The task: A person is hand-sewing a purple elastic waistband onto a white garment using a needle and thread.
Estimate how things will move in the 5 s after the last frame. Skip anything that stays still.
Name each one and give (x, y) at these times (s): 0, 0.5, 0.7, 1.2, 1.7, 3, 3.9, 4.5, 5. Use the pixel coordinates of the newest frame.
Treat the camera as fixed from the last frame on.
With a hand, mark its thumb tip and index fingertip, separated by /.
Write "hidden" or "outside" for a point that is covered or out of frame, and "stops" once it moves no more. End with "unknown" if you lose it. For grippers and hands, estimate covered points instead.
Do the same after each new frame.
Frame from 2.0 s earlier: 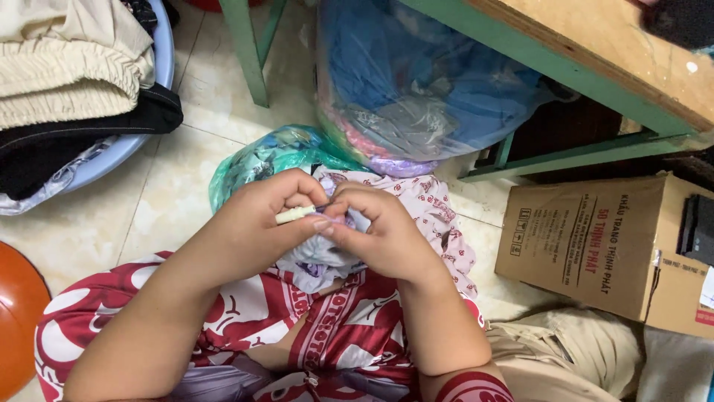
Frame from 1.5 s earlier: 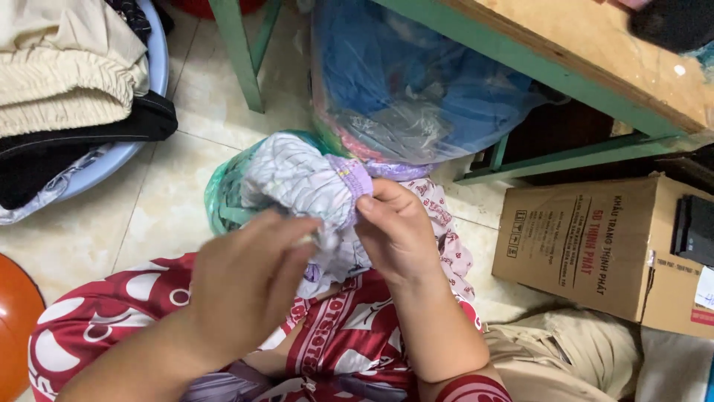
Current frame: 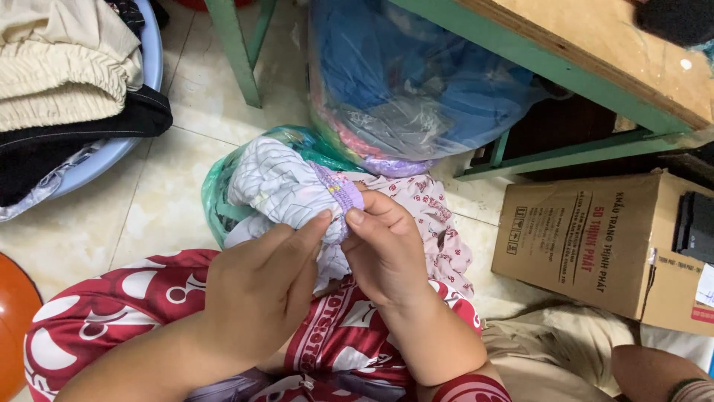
white garment with purple waistband: (303, 201) (306, 199) (306, 199) (308, 197) (301, 204) (331, 243) (330, 231) (325, 215) (325, 197)
cream-handled needle tool: hidden hidden hidden hidden hidden (292, 221) (287, 206) (288, 240) hidden
left hand: (309, 254)/(328, 216) (307, 251)/(325, 213) (314, 246)/(330, 211) (324, 239)/(335, 214) (302, 226)/(299, 199) (322, 234)/(322, 225) (319, 209)/(316, 194) (311, 242)/(312, 233) (314, 244)/(328, 213)
right hand: (353, 219)/(344, 203) (355, 216)/(345, 204) (359, 216)/(344, 203) (362, 220)/(346, 206) (334, 224)/(323, 218) (338, 230)/(338, 218) (341, 234)/(335, 210) (348, 222)/(341, 205) (359, 221)/(348, 204)

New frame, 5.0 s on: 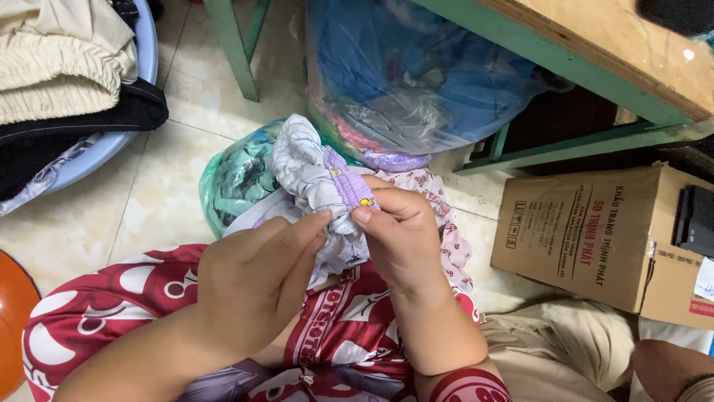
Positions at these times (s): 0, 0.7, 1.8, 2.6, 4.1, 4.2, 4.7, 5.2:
left hand: (313, 243)/(326, 212) (311, 239)/(324, 208) (312, 239)/(327, 207) (318, 237)/(331, 208) (315, 236)/(327, 205) (309, 228)/(321, 201) (313, 240)/(327, 209) (304, 225)/(313, 196)

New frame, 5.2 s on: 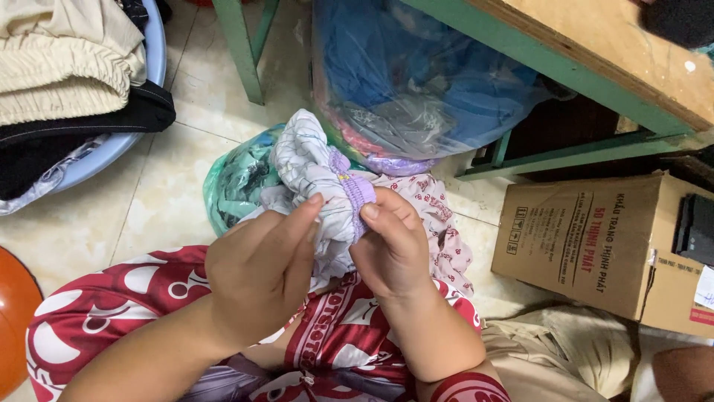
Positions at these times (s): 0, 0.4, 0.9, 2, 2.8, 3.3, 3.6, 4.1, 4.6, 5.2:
white garment with purple waistband: (327, 190) (327, 240) (323, 222) (315, 224) (319, 238) (328, 216) (328, 218) (321, 209) (334, 196) (334, 194)
cream-handled needle tool: hidden (293, 212) (282, 192) (273, 196) (281, 207) (279, 212) (297, 223) (310, 244) hidden hidden
left hand: (307, 226)/(317, 198) (319, 231)/(325, 190) (303, 199)/(309, 204) (304, 204)/(307, 178) (311, 212)/(309, 173) (312, 212)/(302, 185) (317, 224)/(317, 211) (313, 245)/(316, 229) (313, 241)/(325, 214) (310, 246)/(327, 207)
right hand: (370, 214)/(355, 198) (342, 227)/(334, 226) (335, 217)/(358, 203) (332, 220)/(332, 220) (326, 228)/(327, 215) (355, 202)/(345, 192) (350, 213)/(338, 203) (344, 213)/(341, 211) (365, 217)/(359, 198) (361, 217)/(358, 204)

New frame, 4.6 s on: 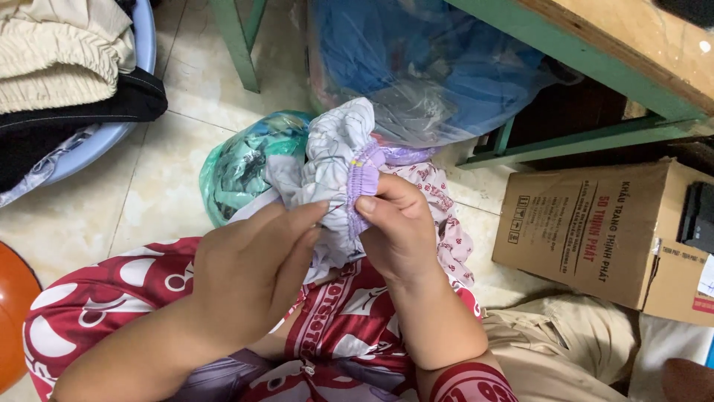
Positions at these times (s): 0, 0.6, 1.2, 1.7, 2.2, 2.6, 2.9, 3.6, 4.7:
right hand: (364, 208)/(358, 190) (360, 209)/(357, 196) (359, 206)/(356, 209) (364, 203)/(353, 191) (362, 207)/(348, 201) (362, 209)/(349, 203) (367, 209)/(352, 199) (363, 210)/(348, 203) (361, 212)/(346, 205)

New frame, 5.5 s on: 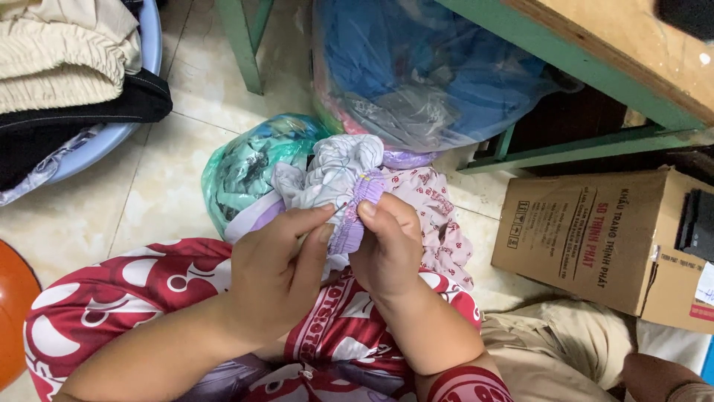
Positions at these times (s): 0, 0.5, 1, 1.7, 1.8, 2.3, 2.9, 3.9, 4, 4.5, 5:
white garment with purple waistband: (335, 190) (335, 191) (334, 198) (334, 195) (331, 200) (326, 215) (328, 223) (328, 213) (330, 221) (324, 213) (318, 189)
cream-handled needle tool: hidden (315, 232) (293, 227) (282, 230) (248, 211) (280, 181) (279, 196) (297, 214) (305, 215) (277, 207) hidden
left hand: (325, 232)/(326, 212) (331, 233)/(322, 209) (305, 223)/(311, 195) (303, 249)/(300, 254) (279, 235)/(275, 238) (307, 186)/(305, 176) (307, 209)/(308, 183) (326, 221)/(323, 189) (322, 215)/(325, 201) (302, 201)/(292, 189) (315, 243)/(336, 206)
right hand: (370, 211)/(349, 201) (371, 209)/(358, 208) (344, 212)/(335, 214) (363, 195)/(346, 176) (365, 187)/(349, 174) (341, 193)/(337, 165) (353, 208)/(339, 200) (360, 218)/(346, 210) (361, 218)/(344, 207) (355, 204)/(348, 195) (367, 210)/(358, 196)

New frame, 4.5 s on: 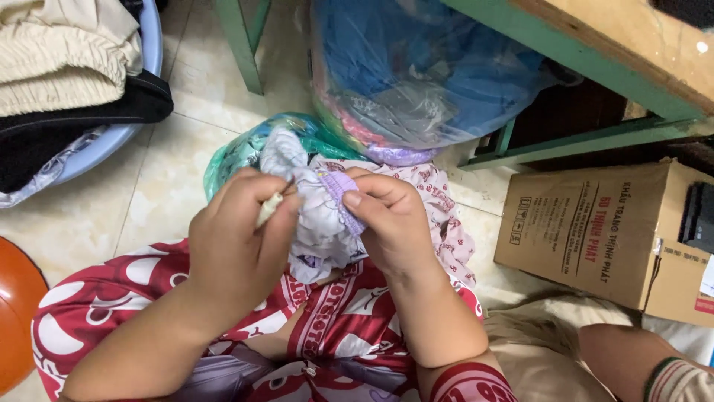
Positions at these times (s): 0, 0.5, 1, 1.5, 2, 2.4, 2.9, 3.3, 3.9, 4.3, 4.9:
white garment with purple waistband: (319, 212) (312, 188) (309, 183) (308, 183) (309, 183) (309, 185) (309, 184) (309, 183) (307, 181) (310, 200) (320, 223)
cream-handled needle tool: (270, 207) hidden hidden hidden hidden hidden hidden hidden hidden (304, 216) (283, 194)
left hand: (296, 201)/(285, 188) (309, 242)/(328, 205) (309, 239)/(327, 203) (313, 239)/(328, 204) (312, 238)/(329, 204) (312, 240)/(328, 203) (311, 239)/(326, 203) (314, 237)/(327, 200) (310, 231)/(321, 198) (326, 216)/(319, 196) (309, 200)/(308, 202)
right hand: (350, 202)/(342, 194) (361, 208)/(352, 194) (362, 206)/(351, 196) (362, 207)/(350, 197) (365, 205)/(352, 194) (364, 205)/(350, 192) (364, 206)/(351, 193) (364, 203)/(351, 193) (362, 204)/(349, 192) (344, 204)/(333, 203) (345, 183)/(348, 154)

